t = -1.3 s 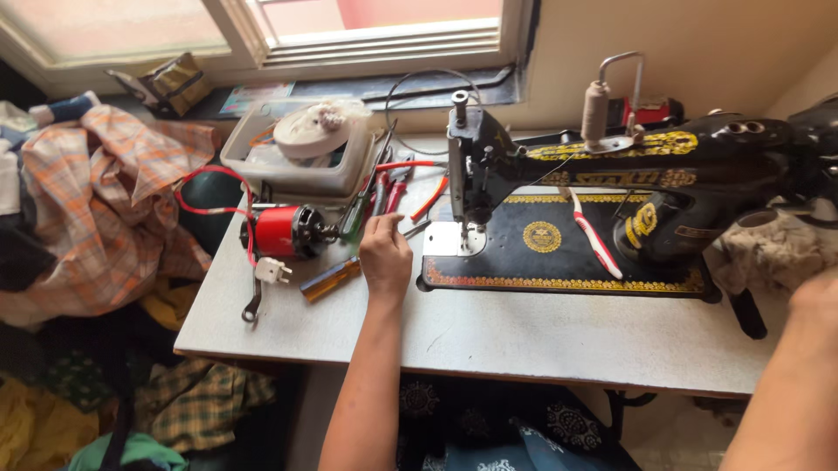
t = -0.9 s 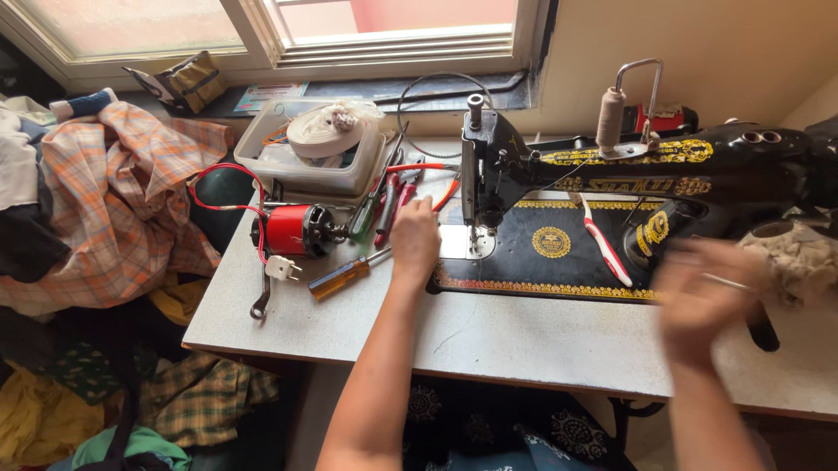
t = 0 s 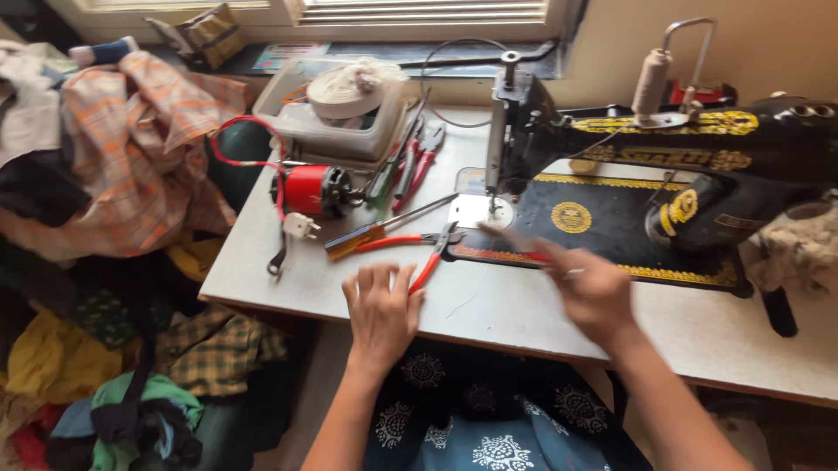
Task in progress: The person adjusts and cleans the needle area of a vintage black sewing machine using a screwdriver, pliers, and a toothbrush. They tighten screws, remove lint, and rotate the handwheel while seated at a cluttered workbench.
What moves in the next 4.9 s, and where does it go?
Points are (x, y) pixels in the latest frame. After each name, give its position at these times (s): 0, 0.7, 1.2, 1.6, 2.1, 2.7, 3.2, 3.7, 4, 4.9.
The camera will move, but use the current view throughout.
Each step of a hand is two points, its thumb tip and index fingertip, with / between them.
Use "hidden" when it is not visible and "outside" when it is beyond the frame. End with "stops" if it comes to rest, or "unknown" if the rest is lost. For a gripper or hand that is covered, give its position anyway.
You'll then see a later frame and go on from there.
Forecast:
red and white toothbrush: (524, 246) (493, 230) (472, 232) (444, 231) (464, 212) (353, 222) (351, 244) (407, 242) (404, 229) (438, 217)
orange-handled pliers: (422, 249) (422, 249) (422, 249) (422, 249) (422, 249) (422, 249) (414, 213) (419, 225) (413, 218) (447, 193)
yellow-handled screwdriver: (382, 228) (382, 228) (382, 228) (382, 228) (382, 228) (382, 228) (382, 228) (382, 228) (382, 228) (437, 186)
left hand: (422, 293)/(411, 264) (434, 274)/(392, 236) (434, 270)/(390, 231) (434, 261)/(384, 228) (425, 252)/(377, 226) (377, 238)/(378, 226) (347, 266)/(340, 256) (394, 261)/(392, 255) (393, 257)/(391, 234) (425, 216)/(384, 171)
right hand: (545, 266)/(537, 239) (510, 260)/(488, 230) (496, 257)/(477, 234) (481, 259)/(451, 237) (490, 240)/(474, 220) (397, 270)/(378, 231) (450, 248)/(445, 227) (452, 235)/(452, 228) (412, 252)/(419, 239) (437, 225)/(444, 231)

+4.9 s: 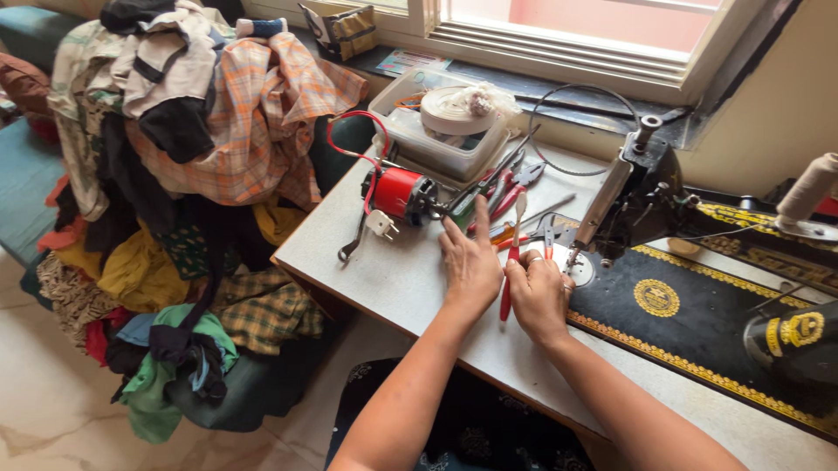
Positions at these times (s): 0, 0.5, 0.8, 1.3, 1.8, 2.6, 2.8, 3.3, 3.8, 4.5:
red and white toothbrush: (513, 255) (513, 236) (517, 241) (517, 239) (504, 236) (512, 226) (513, 228) (550, 234) (491, 237) (497, 245)
orange-handled pliers: (540, 238) (546, 224) (543, 224) (526, 261) stops
yellow-handled screwdriver: (521, 225) (533, 214) (536, 216) (554, 214) stops
red motor with cord and plug: (402, 194) (402, 194) (402, 194) (402, 194) (405, 198) (442, 220) (442, 220) (442, 220) (444, 217) (448, 221)
long metal wrench: (357, 233) (357, 233) (357, 233) (357, 233) (371, 229) (390, 223) (319, 178) (522, 181) hidden hidden
green-handled screwdriver: (474, 199) (505, 190) (504, 193) (514, 200) stops
red-handled combination pliers: (512, 188) (521, 181) (523, 184) (536, 189) stops
left hand: (498, 250)/(471, 196) (515, 224)/(484, 216) (523, 220)/(484, 207) (431, 221)/(438, 215) (383, 188)/(372, 174) (388, 242)/(376, 229) (343, 211)/(328, 188) (534, 213)/(532, 204) (450, 219)/(445, 219) (454, 244)/(451, 199)
right hand: (510, 263)/(514, 271) (512, 258)/(515, 258) (514, 254)/(514, 257) (512, 255)/(511, 258) (502, 242)/(509, 246) (515, 244)/(521, 244) (516, 246)/(520, 244) (545, 256)/(546, 253) (501, 255)/(495, 251) (497, 266)/(501, 242)

